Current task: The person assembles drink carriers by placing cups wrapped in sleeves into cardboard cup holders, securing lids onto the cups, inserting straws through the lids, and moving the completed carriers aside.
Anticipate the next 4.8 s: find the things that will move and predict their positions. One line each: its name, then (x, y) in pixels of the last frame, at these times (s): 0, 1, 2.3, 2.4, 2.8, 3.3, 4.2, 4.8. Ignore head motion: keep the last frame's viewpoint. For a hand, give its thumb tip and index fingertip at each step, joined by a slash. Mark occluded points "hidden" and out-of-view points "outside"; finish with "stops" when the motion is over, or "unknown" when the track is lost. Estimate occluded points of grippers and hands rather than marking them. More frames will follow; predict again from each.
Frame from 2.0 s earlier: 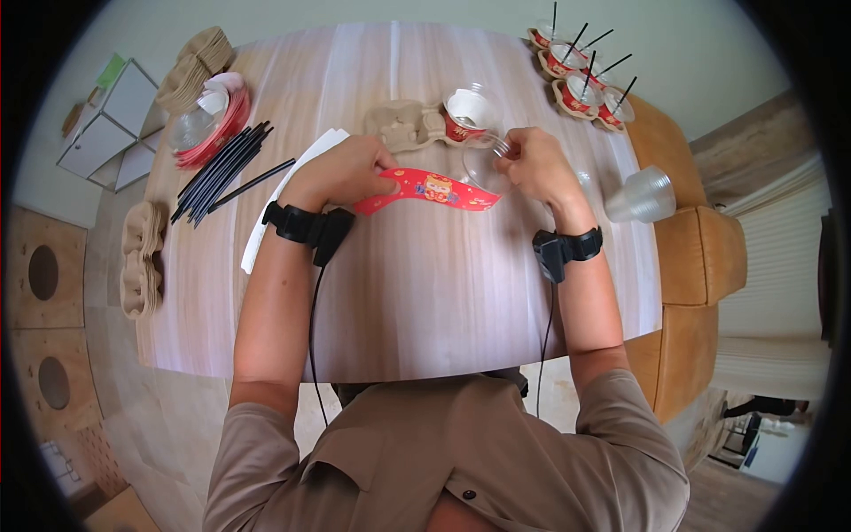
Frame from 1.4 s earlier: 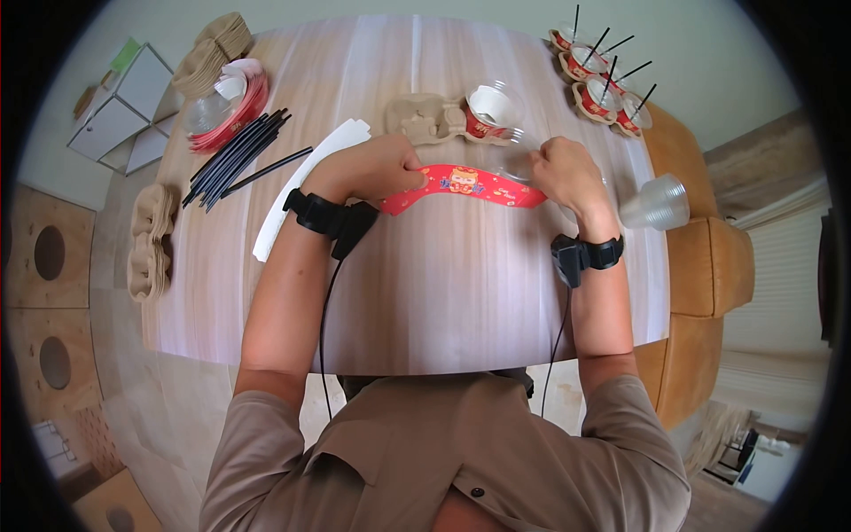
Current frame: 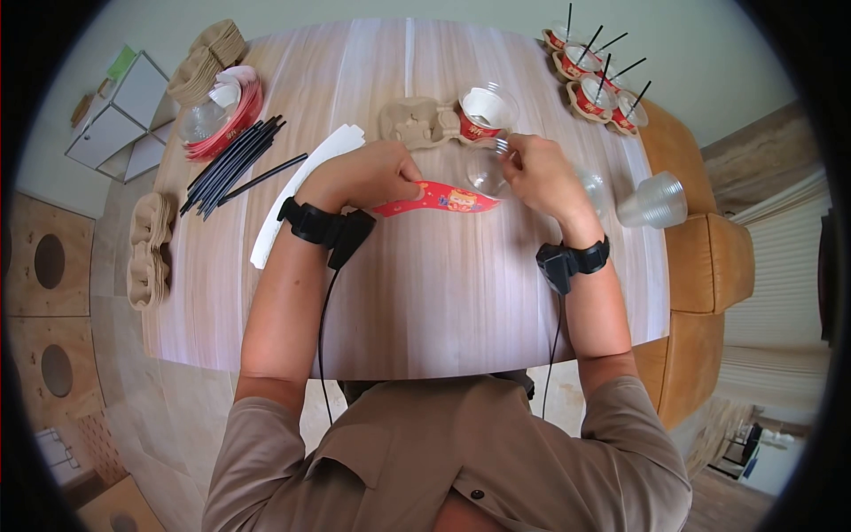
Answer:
red printed cup sleeve: (439, 198) (434, 194) (454, 209) (453, 209) (456, 211) (459, 210) (452, 155) (449, 164)
clear plastic cup: (491, 168) (495, 172) (456, 209) (454, 209) (457, 209) (459, 206) (454, 143) (450, 153)
cardboard two-cup carrier: (443, 125) (443, 125) (443, 125) (443, 125) (443, 125) (443, 125) (480, 174) (479, 178)
clear cup with red sleeve: (484, 113) (484, 113) (484, 113) (484, 113) (484, 113) (484, 113) (512, 172) (510, 179)
left hand: (411, 194)/(386, 189) (380, 191)/(383, 187) (441, 179)/(436, 193) (446, 180)/(441, 193) (455, 180)/(461, 177) (372, 115)/(373, 84) (418, 159)/(430, 132) (413, 148)/(426, 128)
right hand: (512, 164)/(506, 159) (512, 165)/(497, 142) (469, 189)/(446, 171) (467, 186)/(444, 168) (465, 186)/(447, 170) (464, 182)/(456, 175) (457, 119)/(451, 111) (457, 127)/(446, 116)

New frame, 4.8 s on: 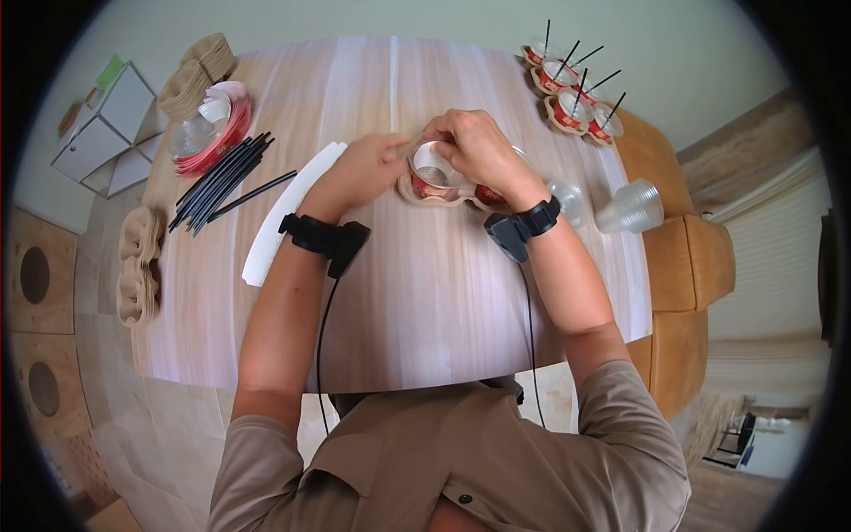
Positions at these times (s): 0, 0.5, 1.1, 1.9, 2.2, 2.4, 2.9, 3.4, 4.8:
red printed cup sleeve: (433, 180) (432, 182) (441, 172) (430, 167) (416, 162) (417, 163) (417, 164) (415, 170) (414, 171)
clear plastic cup: (435, 169) (433, 172) (441, 167) (430, 161) (417, 155) stops
cardboard two-cup carrier: (464, 193) (456, 174) stops
clear cup with red sleeve: (492, 193) (478, 158) stops
clear plastic lid: hidden hidden hidden (568, 203) (564, 202) (564, 202) (563, 202) (567, 201) (480, 146)
left hand: (399, 165)/(411, 145) (428, 151)/(431, 156) (462, 192)/(455, 125) (452, 179)/(435, 127) (443, 173)/(422, 120) (444, 174)/(427, 120) (442, 174)/(425, 120) (425, 154)/(409, 110) (418, 152)/(441, 132)
right hand: (441, 144)/(430, 134) (442, 148)/(434, 139) (572, 128)/(577, 118) (578, 202)/(595, 155) (554, 224)/(564, 170) (558, 222)/(568, 169) (560, 214)/(562, 176) (573, 198)/(576, 186) (493, 137)/(494, 148)

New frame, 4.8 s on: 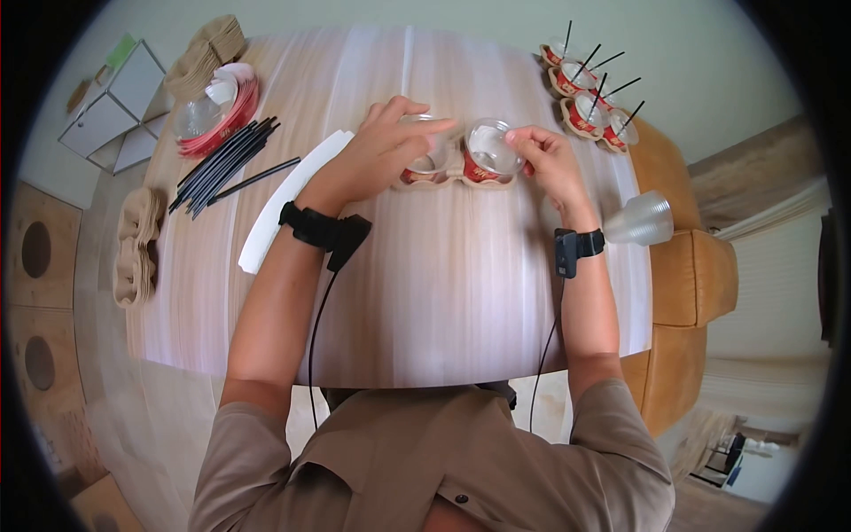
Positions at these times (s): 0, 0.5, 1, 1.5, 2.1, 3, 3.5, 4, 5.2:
clear plastic lid: hidden hidden hidden (574, 209) (574, 209) (571, 211) (571, 212) (571, 210) (427, 145)
left hand: (426, 146)/(452, 126) (432, 162)/(463, 135) (436, 168)/(467, 139) (439, 168)/(468, 137) (441, 170)/(467, 141) (426, 167)/(428, 111) (426, 168)/(426, 113) (424, 168)/(426, 113) (402, 137)/(406, 127)
right hand: (506, 136)/(506, 146) (504, 133)/(501, 145) (502, 132)/(497, 142) (494, 134)/(501, 134) (475, 150)/(494, 115) (561, 239)/(569, 179) (568, 223)/(580, 199) (569, 224)/(579, 215) (448, 125)/(453, 121)

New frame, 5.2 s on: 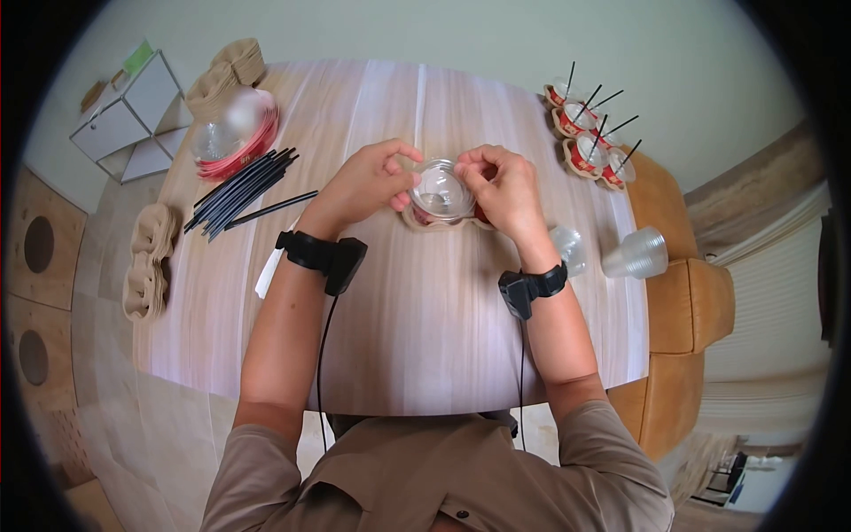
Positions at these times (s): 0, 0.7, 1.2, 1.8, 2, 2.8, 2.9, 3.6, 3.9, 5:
black straw: (284, 208) (284, 208) (284, 208) (284, 208) (284, 208) (284, 208) (284, 209) (307, 154) (397, 110) (451, 119)
left hand: (419, 179)/(422, 168) (425, 177)/(440, 160) (435, 186)/(438, 161) (463, 222)/(446, 159) (458, 220)/(445, 157) (308, 188)/(303, 175) (292, 215)/(289, 199) (298, 135)/(295, 125) (358, 72)/(359, 62) (431, 113)/(416, 115)
right hand: (461, 169)/(465, 165) (469, 165)/(470, 164) (468, 174)/(470, 163) (471, 203)/(471, 174) (497, 170)/(497, 147) (511, 188)/(507, 162) stops

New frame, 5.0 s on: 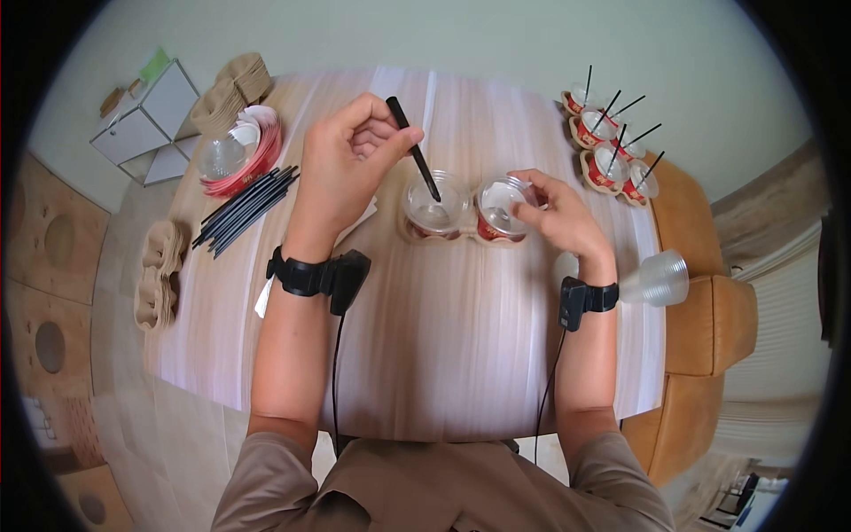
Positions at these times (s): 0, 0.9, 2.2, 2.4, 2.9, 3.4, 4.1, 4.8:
black straw: (415, 150) (429, 157) (429, 163) (427, 176) (422, 184) (427, 189) (430, 187) (422, 181)
left hand: (417, 134)/(400, 137) (435, 144)/(407, 148) (436, 140)/(439, 116) (426, 150)/(433, 129) (423, 161)/(420, 157) (432, 163)/(424, 164) (439, 167)/(432, 161) (269, 203)/(265, 200)

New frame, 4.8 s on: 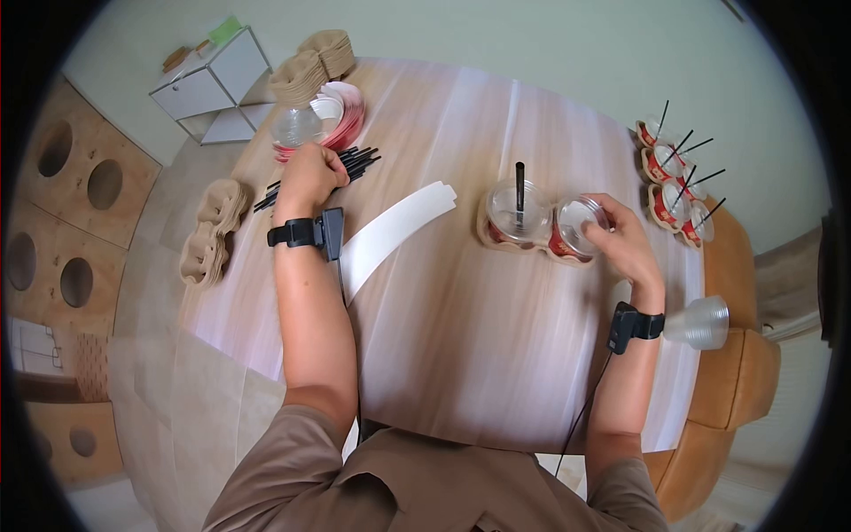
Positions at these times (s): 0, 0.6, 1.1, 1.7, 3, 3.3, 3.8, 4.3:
black straw: hidden hidden hidden (435, 114) (583, 210) (583, 212) stops
left hand: (343, 180)/(340, 176) (346, 184)/(343, 177) (352, 186)/(348, 180) (410, 63)/(413, 47) (575, 189)/(580, 183) (576, 193)/(580, 187) (573, 197)/(577, 193) (574, 202)/(578, 198)
right hand: (587, 227)/(580, 206) (587, 227)/(581, 206) (586, 227)/(580, 205) (580, 224)/(577, 212) (589, 201)/(578, 207) (588, 201)/(577, 209) (586, 204)/(576, 204) (582, 208)/(572, 208)

